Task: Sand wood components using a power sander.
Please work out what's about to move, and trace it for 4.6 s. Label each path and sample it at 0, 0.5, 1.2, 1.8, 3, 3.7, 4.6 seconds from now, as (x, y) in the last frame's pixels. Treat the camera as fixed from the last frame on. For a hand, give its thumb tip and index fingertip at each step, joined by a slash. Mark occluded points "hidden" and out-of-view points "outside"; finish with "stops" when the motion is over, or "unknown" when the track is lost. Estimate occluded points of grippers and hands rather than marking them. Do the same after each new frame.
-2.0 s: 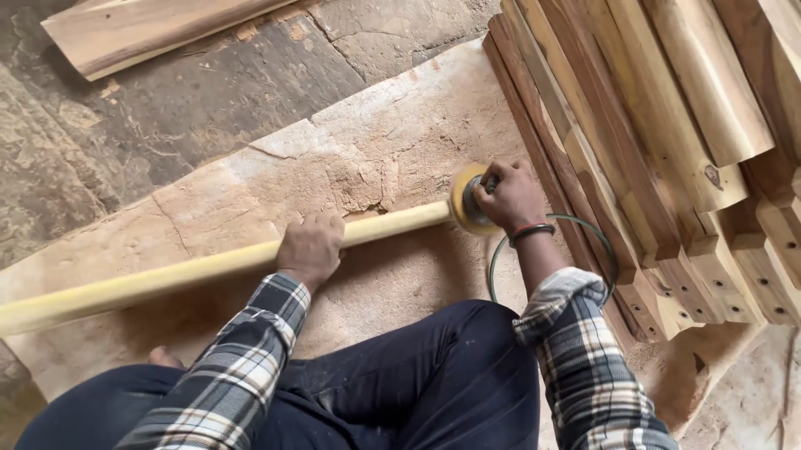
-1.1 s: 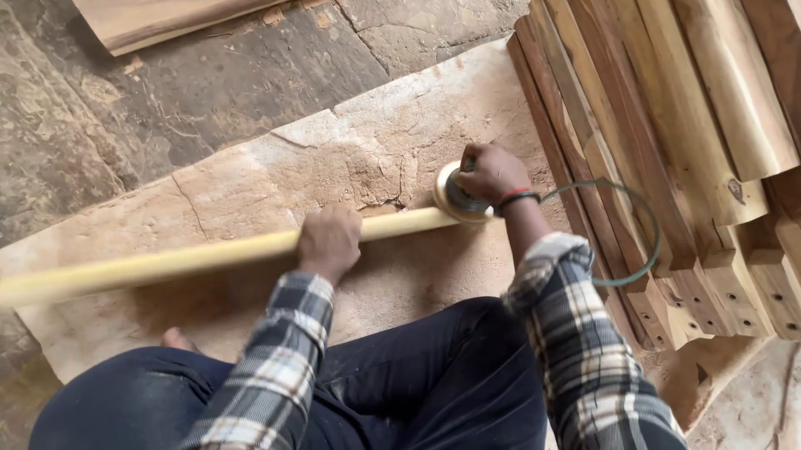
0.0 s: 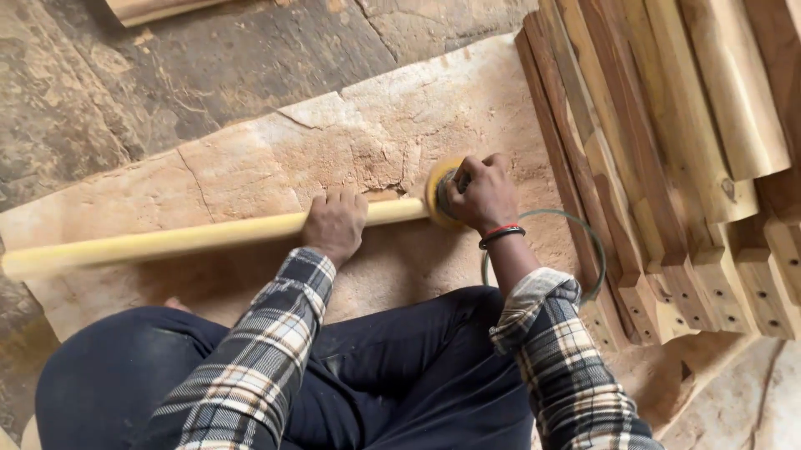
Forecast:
long pale-edged wooden plank: (250, 233) (256, 253) (252, 204) (253, 235) (252, 205) (272, 235) (265, 217)
yellow orbital power sander with hose: (456, 194) (449, 195) (430, 168) (422, 190) (413, 187) (408, 205) (381, 187)
left hand: (354, 212)/(350, 211) (360, 225)/(357, 217) (359, 212)/(338, 189) (354, 213)/(348, 214) (358, 219)/(337, 192) (279, 235)/(268, 242) (278, 226)/(271, 218)
right hand: (450, 182)/(461, 174) (439, 178)/(443, 169) (421, 171)/(435, 164) (417, 175)/(427, 166) (402, 190)/(418, 185) (395, 186)/(404, 171) (372, 195)/(387, 180)

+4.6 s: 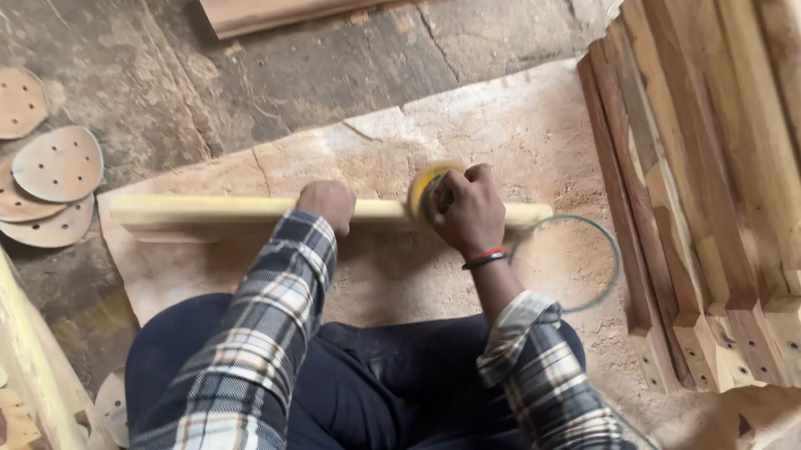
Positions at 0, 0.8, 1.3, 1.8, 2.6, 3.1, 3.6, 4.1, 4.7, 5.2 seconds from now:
long pale-edged wooden plank: (330, 215) (331, 235) (334, 232) (330, 208) (334, 243) (333, 212) (333, 214) (335, 227) (334, 235) (330, 208)
yellow orbital power sander with hose: (442, 196) (445, 211) (428, 204) (426, 207) (424, 214) (414, 192) (403, 198) (387, 209) (390, 208) (379, 210)
left hand: (340, 224)/(335, 216) (340, 233)/(338, 233) (342, 227)/(338, 229) (343, 221)/(342, 205) (341, 239)/(340, 231) (345, 224)/(340, 211) (342, 227)/(334, 215) (209, 250)/(211, 224) (210, 235)/(202, 236) (232, 238)/(202, 200)
right hand: (432, 203)/(448, 190) (435, 193)/(445, 184) (419, 194)/(423, 184) (412, 213)/(428, 202) (410, 196)/(416, 186) (406, 200)/(418, 185) (396, 200)/(409, 196) (374, 204)/(387, 188) (369, 198)/(372, 186) (364, 223)/(379, 213)

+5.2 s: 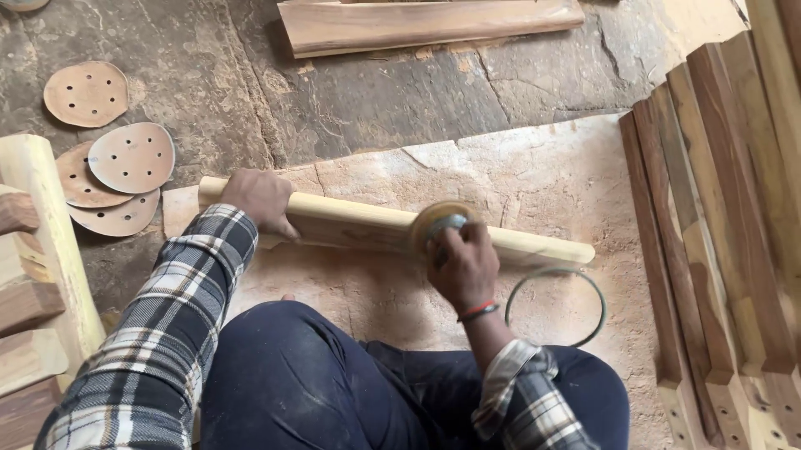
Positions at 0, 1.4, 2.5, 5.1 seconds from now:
long pale-edged wooden plank: (393, 228) (395, 238) (397, 266) (427, 242)
yellow orbital power sander with hose: (446, 235) (412, 225) (402, 241) (422, 343)
left hand: (299, 246)/(274, 206) (288, 230)/(273, 232) (278, 253)/(272, 258) (283, 241)/(276, 226)
right hand: (429, 246)/(445, 238) (403, 228)/(418, 214) (384, 228)/(391, 215) outside

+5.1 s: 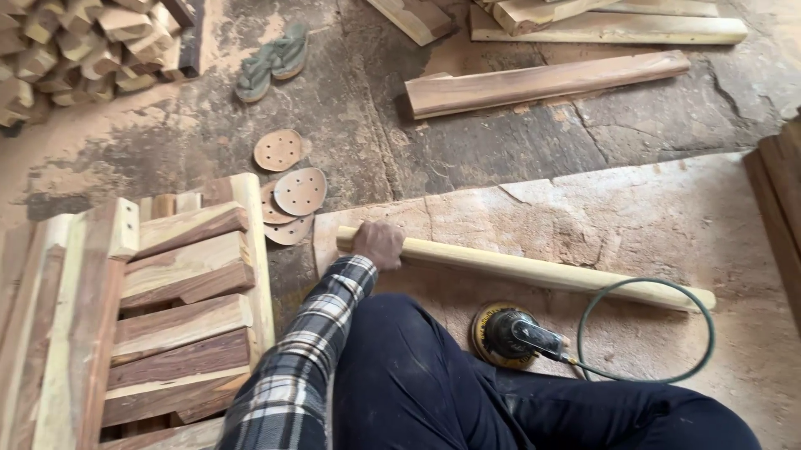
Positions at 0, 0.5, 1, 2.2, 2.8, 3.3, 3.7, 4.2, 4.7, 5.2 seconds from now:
long pale-edged wooden plank: (521, 267) (504, 269) (499, 270) (500, 269) (496, 272) (494, 265) (498, 259) (499, 276) (493, 283) (494, 258)
yellow orbital power sander with hose: (508, 335) (508, 335) (527, 322) (617, 274) (523, 258) (460, 243) (469, 255) (449, 258) (444, 258) (449, 245)
left hand: (397, 257)/(394, 244) (398, 260)/(391, 246) (398, 266)/(389, 248) (402, 266)/(397, 247) (393, 257)/(390, 255) (394, 246)/(387, 251) (405, 264)/(386, 239) (391, 259)/(388, 259) (392, 259)/(384, 269) (405, 260)/(393, 235)
right hand: outside/(678, 411) (546, 357)/(552, 308) (540, 338)/(540, 306) (605, 269)/(624, 252) (510, 250)/(523, 236) (450, 252)/(454, 226) (459, 278)/(457, 253) (448, 268)/(451, 240) (433, 260)/(440, 245) (442, 266)/(441, 252)

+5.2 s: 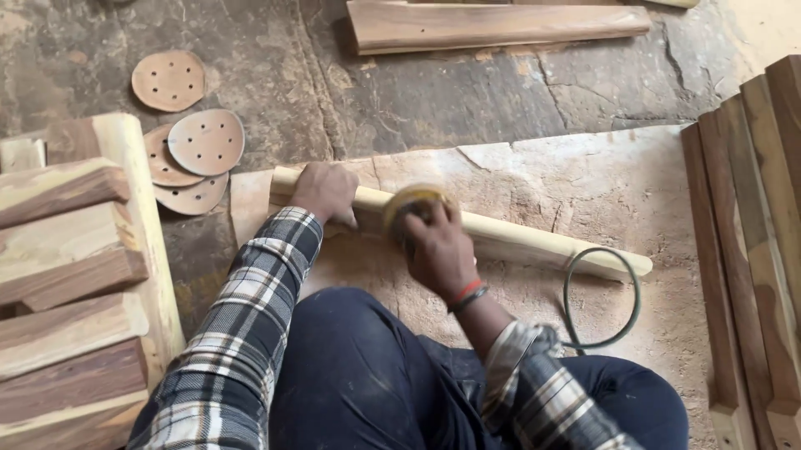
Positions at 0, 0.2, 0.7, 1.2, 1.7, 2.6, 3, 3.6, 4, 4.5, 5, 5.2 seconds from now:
long pale-edged wooden plank: (458, 229) (460, 231) (457, 246) (457, 243) (457, 237) (453, 230) (451, 220) (456, 235) (459, 241) (452, 244) stops
yellow orbital power sander with hose: (418, 220) (425, 222) (394, 222) (413, 215) (447, 245) (333, 208) (524, 235) (448, 222) (336, 200) (261, 193) (496, 230) (470, 227)
left hand: (356, 229)/(341, 198) (353, 230)/(336, 205) (340, 217)/(333, 229) (340, 209)/(334, 220) (347, 231)/(331, 216) (301, 213)/(290, 176) (312, 194)/(293, 164) (254, 183)/(273, 186) (280, 200)/(282, 191) (280, 204)/(285, 199) stops
right hand: (405, 241)/(404, 224) (413, 241)/(408, 227) (385, 222)/(397, 191) (400, 218)/(408, 193) (430, 268)/(427, 248) (327, 229)/(332, 193) (510, 246)/(532, 221) (443, 223)/(463, 202) (329, 207)/(338, 178) (255, 196)/(261, 166) (479, 225)/(490, 208) (456, 216)/(469, 205)

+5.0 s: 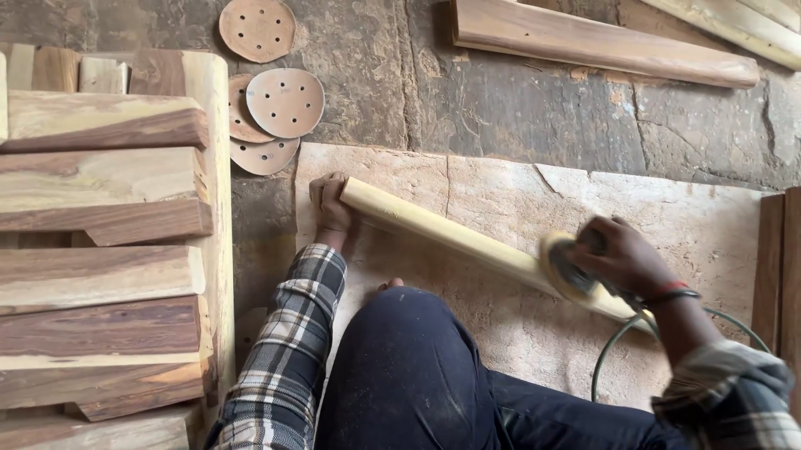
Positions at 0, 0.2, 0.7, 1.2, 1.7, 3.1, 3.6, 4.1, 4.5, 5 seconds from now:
long pale-edged wooden plank: (503, 257) (507, 260) (499, 261) (505, 261) (512, 259) (515, 260) (509, 252) (507, 236) stops
yellow orbital power sander with hose: (576, 264) (549, 255) (356, 175) (478, 230) (496, 227) (551, 255) (364, 164) (536, 244) (522, 229) (382, 159)
left hand: (345, 183)/(342, 176) (345, 182)/(343, 177) (332, 178)/(345, 161) (339, 178)/(354, 173) (349, 174)/(359, 177) (348, 170)/(358, 175) (352, 153)/(364, 166) (354, 161)/(367, 164) stops
right hand: (560, 255)/(572, 239) (539, 241)/(551, 231) (345, 166)/(359, 148) (473, 237)/(490, 212) (497, 232)/(514, 213) (547, 260)/(569, 244) (367, 172)/(378, 143) (531, 254)/(553, 239) (513, 231)/(530, 220) (381, 163)/(383, 154)

